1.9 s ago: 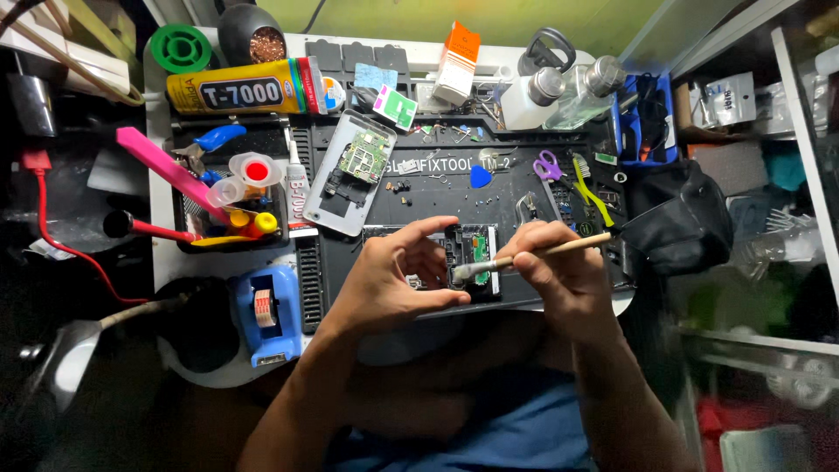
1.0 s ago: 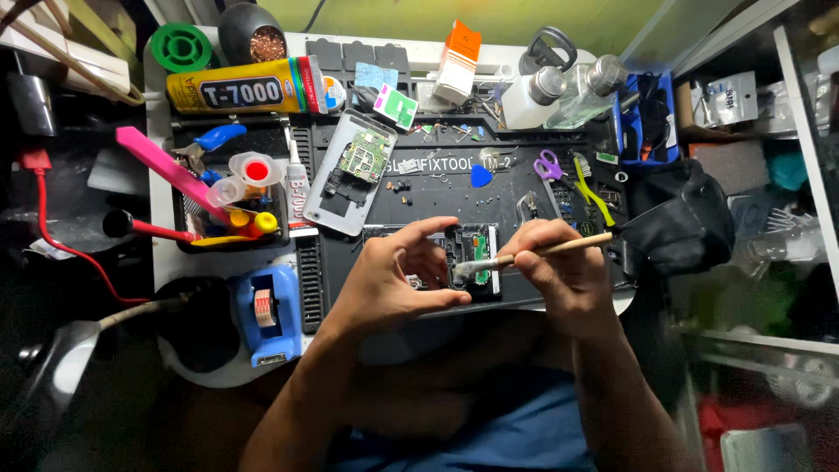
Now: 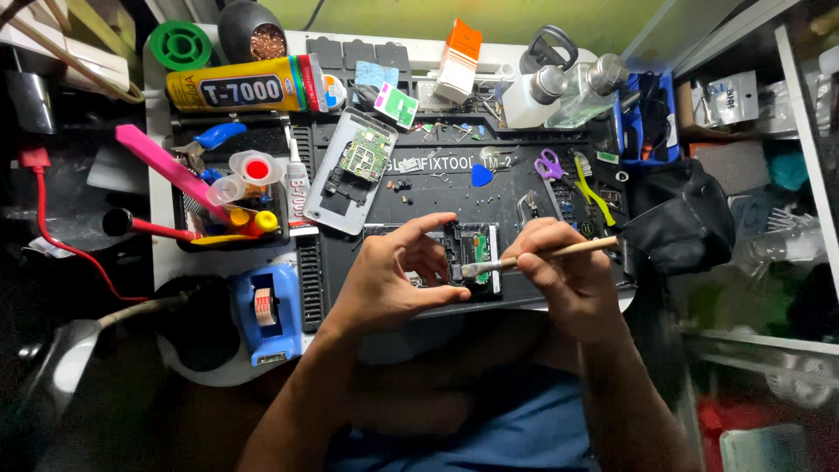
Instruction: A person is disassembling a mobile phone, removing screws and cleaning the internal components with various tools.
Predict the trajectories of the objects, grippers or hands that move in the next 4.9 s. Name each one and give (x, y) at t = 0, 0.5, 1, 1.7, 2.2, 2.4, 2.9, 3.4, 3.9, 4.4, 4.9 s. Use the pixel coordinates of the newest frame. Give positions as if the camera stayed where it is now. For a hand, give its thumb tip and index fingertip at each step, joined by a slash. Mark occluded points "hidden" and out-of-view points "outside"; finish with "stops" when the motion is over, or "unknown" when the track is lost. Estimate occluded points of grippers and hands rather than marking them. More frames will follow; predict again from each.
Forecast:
wooden-handled cleaning brush: (540, 256) (537, 261) (540, 260) (547, 262) (535, 260) (530, 258) (544, 251) (531, 260) (543, 243) (529, 256) (522, 273)
right hand: (522, 257)/(516, 261) (513, 266)/(512, 269) (517, 265)/(514, 262) (526, 266)/(523, 267) (518, 265)/(513, 266) (510, 264)/(508, 264) (525, 253)/(521, 254) (509, 265)/(507, 266) (521, 245)/(519, 243) (508, 260)/(506, 257) (495, 277)/(491, 271)

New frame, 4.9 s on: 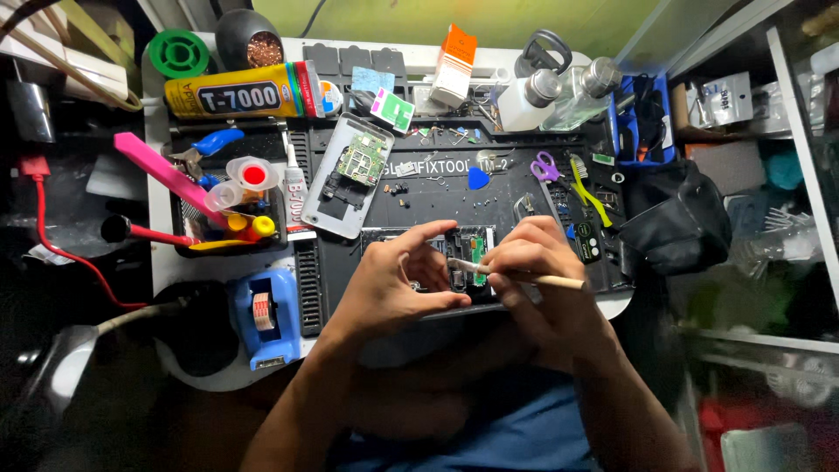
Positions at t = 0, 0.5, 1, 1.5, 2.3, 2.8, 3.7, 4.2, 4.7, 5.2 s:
wooden-handled cleaning brush: (516, 274) (515, 277) (539, 261) (530, 256) (553, 247) (545, 247) (549, 248) (522, 259) (540, 256) (532, 257)
left hand: (462, 305)/(456, 225) (463, 308)/(456, 228) (463, 308)/(459, 226) (466, 310)/(462, 228) (463, 311)/(461, 224) (464, 318)/(466, 229) (452, 273)/(461, 228) (446, 263)/(452, 253) stops
right hand: (490, 279)/(486, 273) (489, 283)/(485, 278) (518, 264)/(512, 262) (514, 257)/(510, 258) (536, 245)/(530, 249) (527, 244)/(523, 248) (533, 244)/(531, 244) (500, 259)/(499, 256) (520, 252)/(518, 250) (510, 258)/(508, 255)

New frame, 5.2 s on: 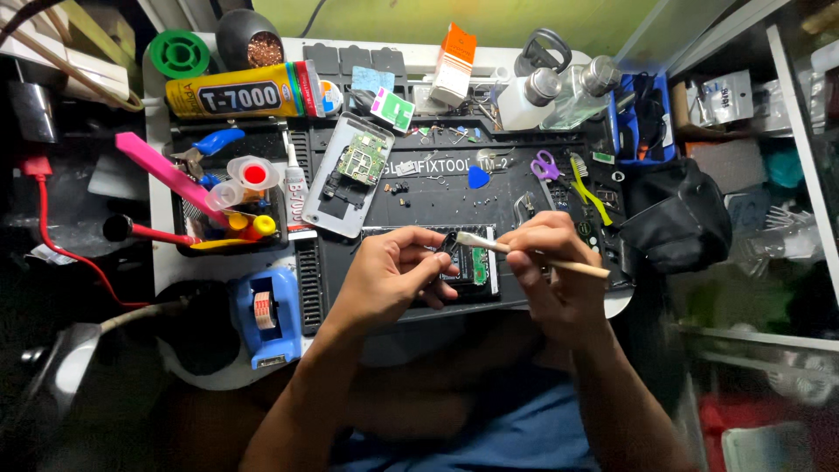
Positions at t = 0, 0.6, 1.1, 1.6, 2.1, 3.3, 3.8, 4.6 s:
wooden-handled cleaning brush: (532, 256) (536, 251) (532, 269) (533, 265) (529, 257) (536, 252) (540, 247) (567, 235)
left hand: (446, 259)/(452, 248) (444, 259)/(450, 249) (442, 263)/(453, 256) (442, 263)/(454, 256) (449, 270)/(454, 266) (448, 261)/(443, 229) (449, 259)/(452, 219) (450, 261)/(451, 223)
right hand: (511, 256)/(509, 254) (517, 247)/(513, 246) (508, 268)/(506, 265) (507, 263)/(509, 257) (506, 260)/(508, 254) (522, 254)/(522, 248) (530, 249)/(530, 241) (562, 232)/(549, 231)

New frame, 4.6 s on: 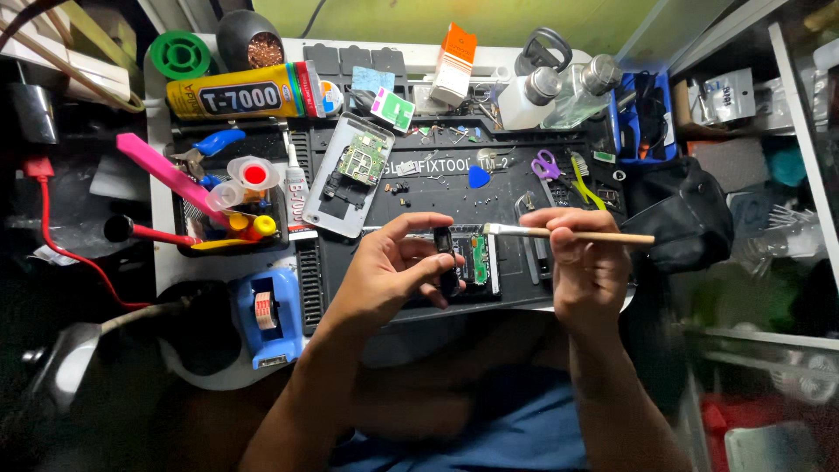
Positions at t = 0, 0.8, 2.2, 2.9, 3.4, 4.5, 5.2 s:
wooden-handled cleaning brush: (568, 233) (545, 250) (500, 284) (552, 246) (560, 273) (543, 244) (538, 243)
black phone speaker module: (446, 260) (445, 257) (450, 261) (446, 258) (457, 257) (454, 244) (457, 241)
left hand: (451, 261)/(451, 222) (449, 256)/(444, 222) (446, 260)/(448, 236) (454, 267)/(454, 254) (454, 269)/(451, 254) (453, 258)/(450, 243) (452, 255)/(449, 240)
right hand: (563, 231)/(549, 229) (523, 251)/(526, 248) (462, 284)/(458, 271) (544, 251)/(517, 248) (545, 276)/(543, 268) (532, 241)/(533, 241) (528, 238)/(527, 239)

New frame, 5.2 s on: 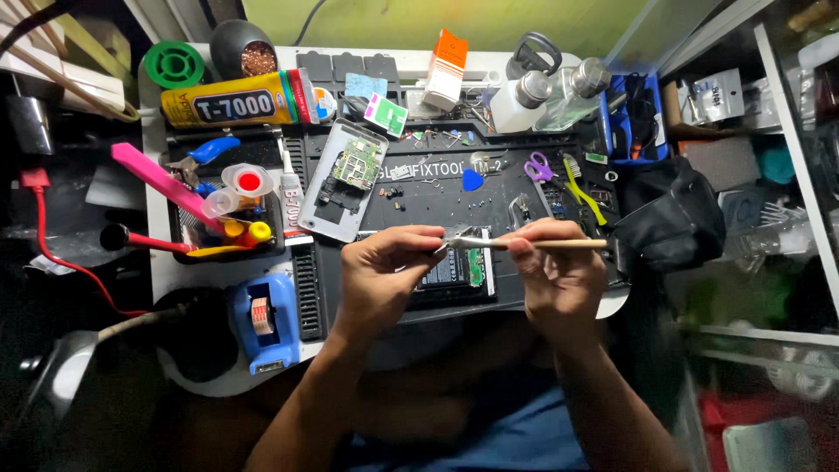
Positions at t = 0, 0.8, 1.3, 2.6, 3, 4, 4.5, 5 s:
wooden-handled cleaning brush: (530, 244) (560, 228) (551, 234) (567, 225) (524, 227) (525, 213) (509, 250) (534, 234)
left hand: (446, 257)/(443, 242) (441, 257)/(436, 237) (444, 258)/(436, 239) (440, 254)/(432, 241) (443, 262)/(438, 250) (450, 270)/(452, 223) (450, 268)/(453, 234) (441, 262)/(448, 236)
right hand: (519, 239)/(519, 240) (549, 224)/(551, 225) (542, 228)/(544, 231) (558, 224)/(558, 219) (507, 227)/(507, 220) (510, 219)/(505, 205) (495, 254)/(488, 248) (524, 227)/(513, 226)

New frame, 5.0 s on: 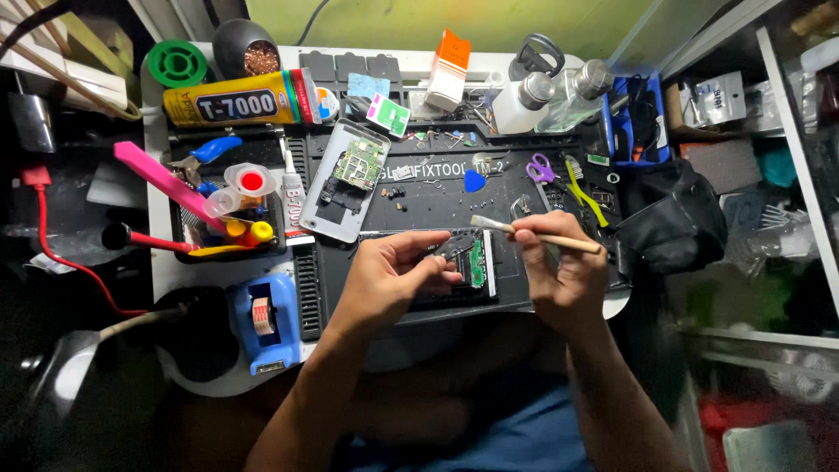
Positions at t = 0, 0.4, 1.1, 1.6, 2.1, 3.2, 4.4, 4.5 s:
wooden-handled cleaning brush: (536, 235) (549, 237) (517, 241) (500, 249) (524, 239) (503, 300) (497, 306) (497, 305)
black phone speaker module: (454, 248) (452, 249) (461, 253) (457, 266) (449, 244) (456, 274) stops
left hand: (443, 262)/(450, 237) (445, 261)/(451, 240) (448, 264)/(455, 247) (453, 267)/(459, 275) (448, 258)/(456, 233) (440, 269)/(461, 262) (455, 277)/(472, 273) (457, 277)/(475, 273)
right hand: (526, 228)/(516, 226) (541, 234)/(528, 232) (477, 253)/(468, 232) (471, 266)/(461, 255) (483, 243)/(482, 234) (473, 300)/(458, 293) (469, 305)/(456, 307) (475, 304)/(456, 307)

